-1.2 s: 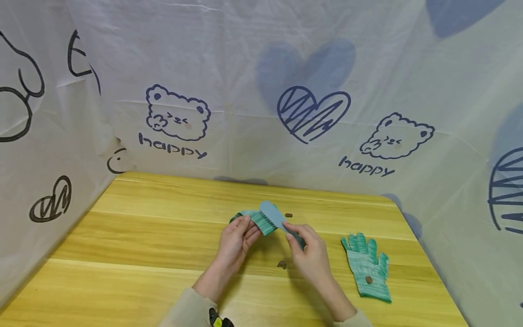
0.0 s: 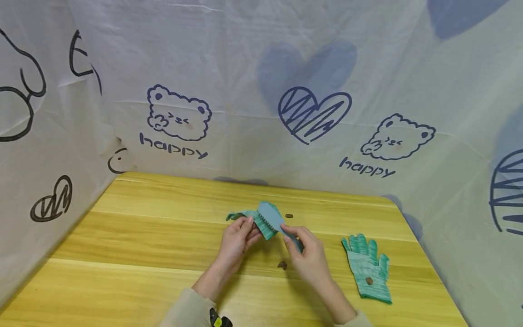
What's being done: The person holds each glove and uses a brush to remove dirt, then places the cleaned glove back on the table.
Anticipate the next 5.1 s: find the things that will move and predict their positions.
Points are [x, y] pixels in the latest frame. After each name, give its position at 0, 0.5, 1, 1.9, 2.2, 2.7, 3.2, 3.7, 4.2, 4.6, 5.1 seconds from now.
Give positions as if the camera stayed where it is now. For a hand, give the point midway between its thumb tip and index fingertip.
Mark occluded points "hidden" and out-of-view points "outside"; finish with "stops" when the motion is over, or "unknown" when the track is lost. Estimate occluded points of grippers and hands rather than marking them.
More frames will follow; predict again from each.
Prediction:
green knit glove: [257, 219] [257, 221] [258, 220] [257, 220] [257, 221] [256, 219] [258, 220] [259, 220] [261, 221] [250, 217] [208, 199]
blue brush: [279, 224] [280, 224] [282, 224] [279, 224] [276, 228] [278, 225] [284, 224] [287, 222] [294, 219] [307, 215] [323, 219]
left hand: [254, 217] [254, 217] [254, 217] [253, 217] [256, 219] [256, 220] [255, 219] [255, 218] [255, 219] [244, 211] [204, 194]
right hand: [279, 228] [280, 228] [283, 226] [279, 228] [276, 231] [279, 229] [284, 226] [287, 225] [293, 221] [305, 219] [320, 222]

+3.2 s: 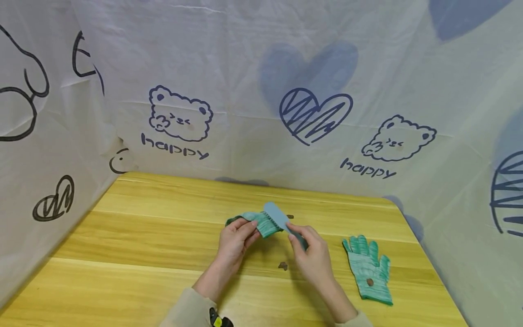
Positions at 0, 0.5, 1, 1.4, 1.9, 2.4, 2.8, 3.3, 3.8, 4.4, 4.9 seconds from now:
green knit glove: [259, 221] [260, 221] [262, 222] [252, 217] [209, 199] [176, 203] [168, 225] [163, 232] [166, 232] stops
blue brush: [285, 224] [288, 223] [295, 220] [308, 216] [324, 220] [328, 225] [326, 226] [324, 226] [326, 227] [340, 231] [372, 232]
left hand: [256, 220] [256, 219] [256, 219] [245, 212] [205, 195] [176, 195] [164, 217] [154, 230] [158, 229] [158, 223] [186, 200]
right hand: [285, 227] [288, 225] [294, 222] [306, 220] [321, 223] [325, 228] [322, 228] [321, 228] [324, 230] [337, 233] [367, 235]

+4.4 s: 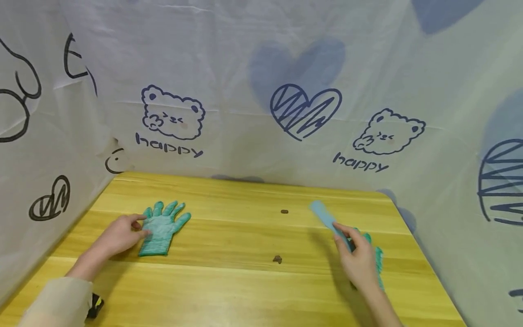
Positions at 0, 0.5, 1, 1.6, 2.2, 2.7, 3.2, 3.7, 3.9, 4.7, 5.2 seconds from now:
green knit glove: [375, 259] [375, 259] [375, 259] [375, 259] [375, 259] [375, 259] [360, 260] [358, 263] [358, 262] [343, 253] [333, 244]
blue brush: [332, 224] [363, 225] [392, 238] [403, 252] [405, 254] [401, 251] [403, 252] [400, 252] [400, 251] [397, 250] [391, 243]
small brown dirt clump: [363, 273] [363, 273] [363, 273] [363, 273] [363, 273] [363, 273] [357, 270] [351, 268] [351, 269] [333, 256] [328, 245]
left hand: [154, 221] [180, 198] [244, 198] [306, 217] [329, 241] [339, 254] [341, 258] [332, 251] [335, 254] [325, 242] [318, 230]
right hand: [329, 227] [358, 227] [385, 239] [398, 251] [401, 254] [397, 252] [399, 251] [396, 252] [397, 252] [393, 250] [383, 243]

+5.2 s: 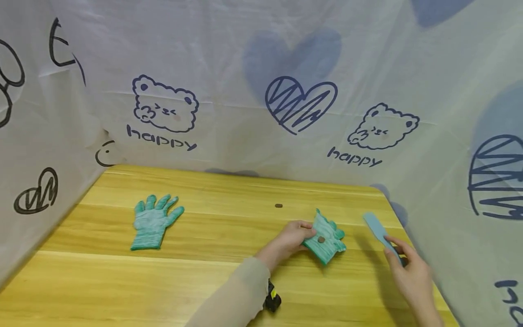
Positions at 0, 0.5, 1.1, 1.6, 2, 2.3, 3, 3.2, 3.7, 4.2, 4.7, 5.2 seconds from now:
green knit glove: [326, 238] [304, 215] [253, 194] [244, 199] [248, 203] [249, 205] [252, 209] stops
blue brush: [383, 237] [353, 206] [279, 193] [261, 205] [268, 203] [266, 208] [268, 206] [269, 206] [269, 205] [267, 208] [273, 203] [267, 206]
small brown dirt clump: [321, 240] [300, 219] [252, 200] [243, 202] [247, 203] [248, 203] [249, 205] [250, 206] [247, 208] [248, 205] stops
left hand: [312, 225] [289, 207] [241, 191] [236, 193] [238, 193] [240, 195] [241, 198] stops
right hand: [376, 237] [346, 210] [280, 199] [264, 208] [270, 206] [269, 210] [271, 208] [271, 208] [271, 208] [270, 211] [274, 205] [269, 209]

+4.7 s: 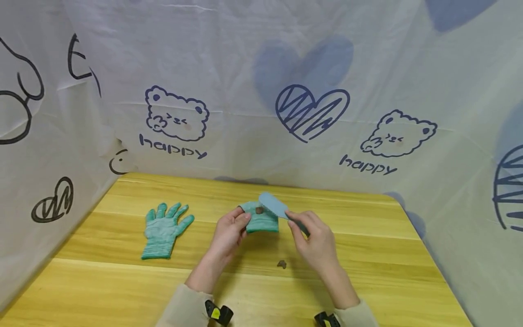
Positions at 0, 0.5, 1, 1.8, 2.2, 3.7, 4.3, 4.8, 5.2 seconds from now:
blue brush: [284, 212] [277, 215] [287, 210] [278, 216] [286, 210] [287, 210] [271, 222] [276, 218] [278, 217]
small brown dirt clump: [259, 210] [261, 213] [262, 216] [264, 219] [264, 220] [262, 216] hidden hidden hidden
right hand: [285, 214] [280, 218] [287, 214] [280, 220] [286, 214] [287, 214] [274, 224] [278, 221] [279, 220]

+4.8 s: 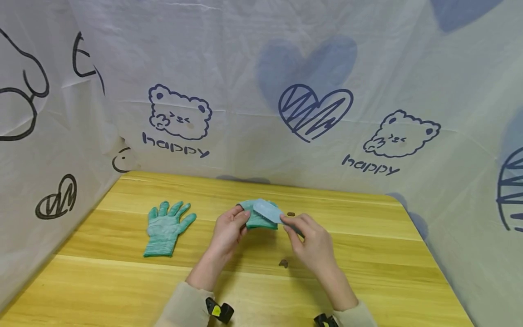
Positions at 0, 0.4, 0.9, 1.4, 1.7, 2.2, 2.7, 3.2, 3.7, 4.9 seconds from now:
green knit glove: [260, 215] [260, 216] [259, 215] [259, 216] [259, 215] [262, 218] [264, 218] [260, 213] [260, 214] [271, 225]
blue brush: [278, 217] [280, 217] [286, 216] [295, 215] [303, 206] [273, 218] [280, 216] [294, 209] [307, 199] [276, 214]
left hand: [246, 206] [245, 206] [246, 206] [247, 207] [248, 207] [253, 210] [249, 208] [246, 205] [248, 206] [262, 215]
right hand: [280, 220] [282, 219] [286, 218] [297, 215] [302, 209] [276, 221] [281, 218] [294, 213] [299, 204] [265, 234]

